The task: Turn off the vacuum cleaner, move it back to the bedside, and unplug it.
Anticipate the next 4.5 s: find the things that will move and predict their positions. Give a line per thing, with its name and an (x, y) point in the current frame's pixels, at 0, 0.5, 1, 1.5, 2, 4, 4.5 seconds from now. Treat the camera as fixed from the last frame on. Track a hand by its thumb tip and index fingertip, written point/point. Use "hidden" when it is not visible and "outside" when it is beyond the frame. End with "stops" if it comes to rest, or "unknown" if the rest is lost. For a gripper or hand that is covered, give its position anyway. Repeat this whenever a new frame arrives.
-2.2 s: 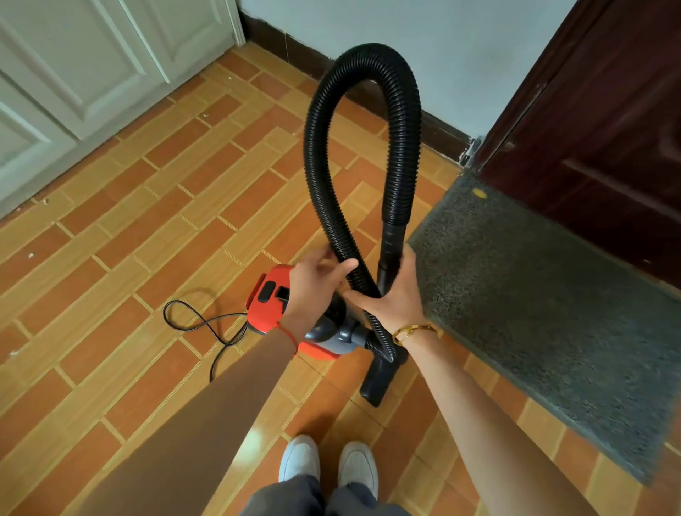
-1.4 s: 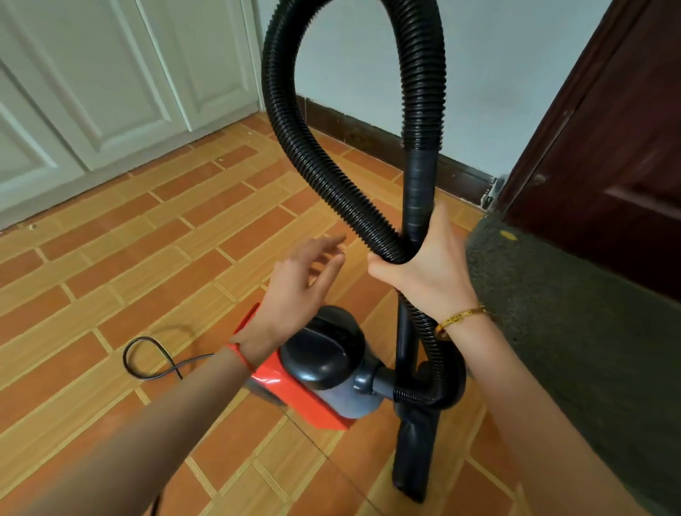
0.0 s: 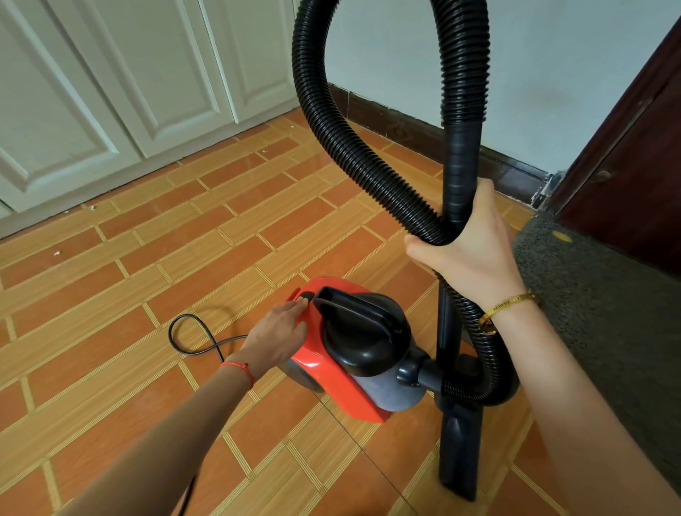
black vacuum hose with wand and nozzle: (462, 149) (466, 151) (479, 147) (480, 145) (475, 94) hidden hidden
left hand: (302, 319)/(307, 297) (303, 321)/(305, 284) (347, 327)/(367, 296) (361, 322)/(358, 311) (358, 319)/(348, 311) unknown
right hand: (406, 236)/(446, 195) (405, 237)/(447, 193) (412, 238)/(456, 196) (416, 239)/(454, 195) (419, 214)/(452, 162) unknown

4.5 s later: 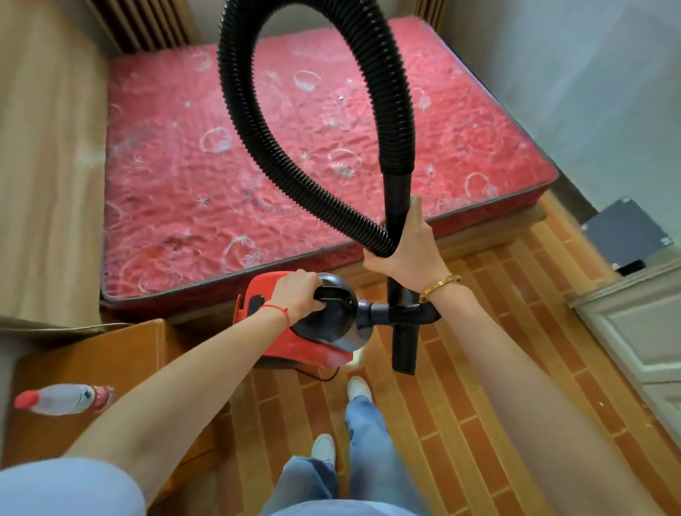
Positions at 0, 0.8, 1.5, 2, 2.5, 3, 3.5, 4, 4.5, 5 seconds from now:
red and black vacuum cleaner body: (306, 319) (337, 307) (337, 309) (342, 308) (338, 309) stops
black vacuum hose with wand and nozzle: (398, 186) (368, 214) (350, 240) (356, 247) (352, 246) (359, 234) (358, 232) (358, 232) (358, 232) hidden
black power cord with plug: (319, 376) (319, 376) (319, 376) (319, 376) (319, 376) (319, 376) (319, 376) (319, 376) (319, 376) (263, 357)
left hand: (320, 301)/(314, 293) (347, 295)/(343, 292) (346, 299)/(342, 296) (350, 298)/(348, 295) (343, 300)/(341, 296) (334, 297)/(332, 288) (314, 293)/(312, 285) (254, 331)/(249, 321) (239, 349)/(235, 338) (244, 350)/(228, 341)
right hand: (366, 247)/(393, 210) (362, 249)/(370, 226) (349, 267)/(351, 248) (354, 270)/(358, 253) (348, 273)/(353, 248) (350, 269)/(366, 238) (339, 263)/(342, 253) (282, 304)/(282, 296) (248, 344)/(251, 337) (237, 347)/(241, 342)

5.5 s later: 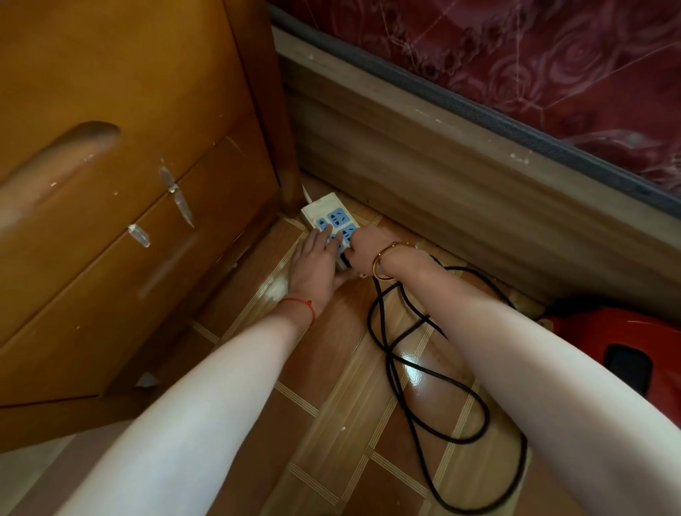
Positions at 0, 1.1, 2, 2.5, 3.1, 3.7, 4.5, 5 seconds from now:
black power cord with plug: (410, 362) (427, 370) (421, 380) (394, 364) (390, 359) (445, 317) (554, 338) (563, 389)
left hand: (353, 268)/(337, 228) (403, 288)/(402, 301) (355, 289)/(355, 290) (352, 345)/(355, 325) (357, 326)/(353, 311) (493, 292)/(483, 255) (651, 327)/(620, 280) outside
right hand: (349, 246)/(355, 248) (396, 210)/(397, 229) (433, 297)/(439, 281) (410, 369)/(394, 328) (394, 330)/(407, 321) (485, 259)/(487, 260) outside/(634, 287) outside

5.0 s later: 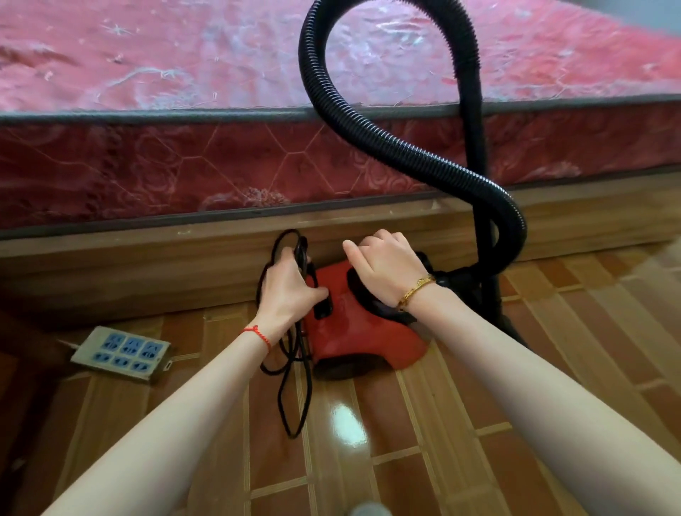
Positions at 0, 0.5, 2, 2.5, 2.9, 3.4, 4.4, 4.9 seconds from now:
red and black vacuum cleaner body: (364, 317) (364, 317) (384, 302) (402, 269) hidden hidden hidden outside
black vacuum hose with wand and nozzle: (468, 85) (468, 85) (441, 110) outside hidden hidden hidden hidden
black power cord with plug: (289, 330) (311, 305) (355, 293) (385, 206) hidden hidden hidden outside
left hand: (327, 288)/(306, 260) (353, 241)/(349, 214) (393, 276)/(401, 234) (424, 216)/(452, 155) unknown
right hand: (352, 245)/(356, 259) (409, 191)/(461, 116) (447, 156)/(456, 144) outside unknown

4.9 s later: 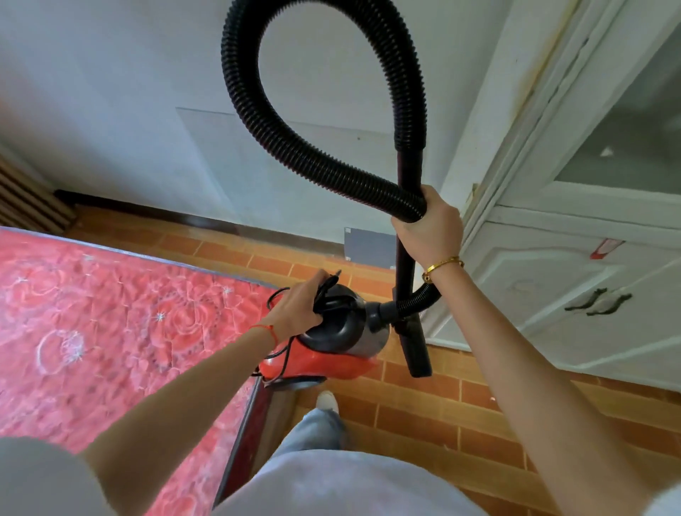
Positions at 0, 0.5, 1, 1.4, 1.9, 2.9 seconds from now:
red and black vacuum cleaner body: (325, 335) (329, 231) (342, 225) (345, 245) (346, 263) (347, 263)
black vacuum hose with wand and nozzle: (410, 162) (406, 114) (403, 148) (395, 197) (389, 222) (393, 221)
black power cord with plug: (296, 317) (310, 219) (325, 216) (332, 238) (331, 257) (324, 256)
left hand: (315, 315)/(326, 286) (320, 226)/(334, 205) (332, 224)/(347, 210) (334, 244)/(349, 236) (336, 261)/(349, 254) (345, 268)/(340, 247)
right hand: (394, 207)/(406, 192) (390, 143)/(400, 135) (392, 169)/(399, 161) (384, 212)/(390, 205) (380, 233)/(385, 229) (369, 250)/(395, 231)

